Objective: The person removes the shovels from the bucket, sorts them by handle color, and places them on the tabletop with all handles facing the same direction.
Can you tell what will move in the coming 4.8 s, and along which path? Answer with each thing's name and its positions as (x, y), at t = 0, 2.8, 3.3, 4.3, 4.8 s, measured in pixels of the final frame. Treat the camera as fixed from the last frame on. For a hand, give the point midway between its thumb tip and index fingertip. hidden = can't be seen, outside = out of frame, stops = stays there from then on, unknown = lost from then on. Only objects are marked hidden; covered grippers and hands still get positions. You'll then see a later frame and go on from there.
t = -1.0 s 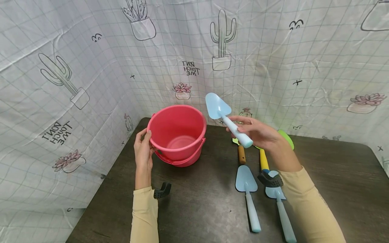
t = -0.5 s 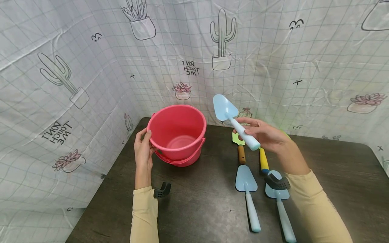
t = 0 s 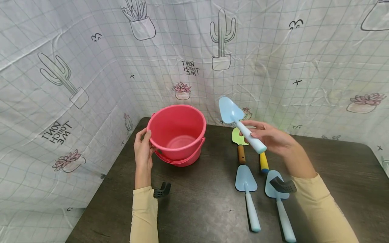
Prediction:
light blue shovel with pale handle: (241, 126) (279, 160) (287, 167) (301, 181) (310, 189)
right hand: (250, 129) (286, 160) unknown

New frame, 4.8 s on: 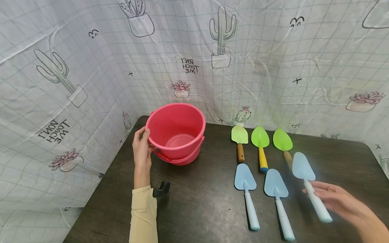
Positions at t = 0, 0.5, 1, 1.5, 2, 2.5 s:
light blue shovel with pale handle: (309, 188) (314, 191) (315, 194) (315, 198) (313, 200) (310, 202)
right hand: (317, 187) (323, 191) (324, 193) (323, 197) unknown

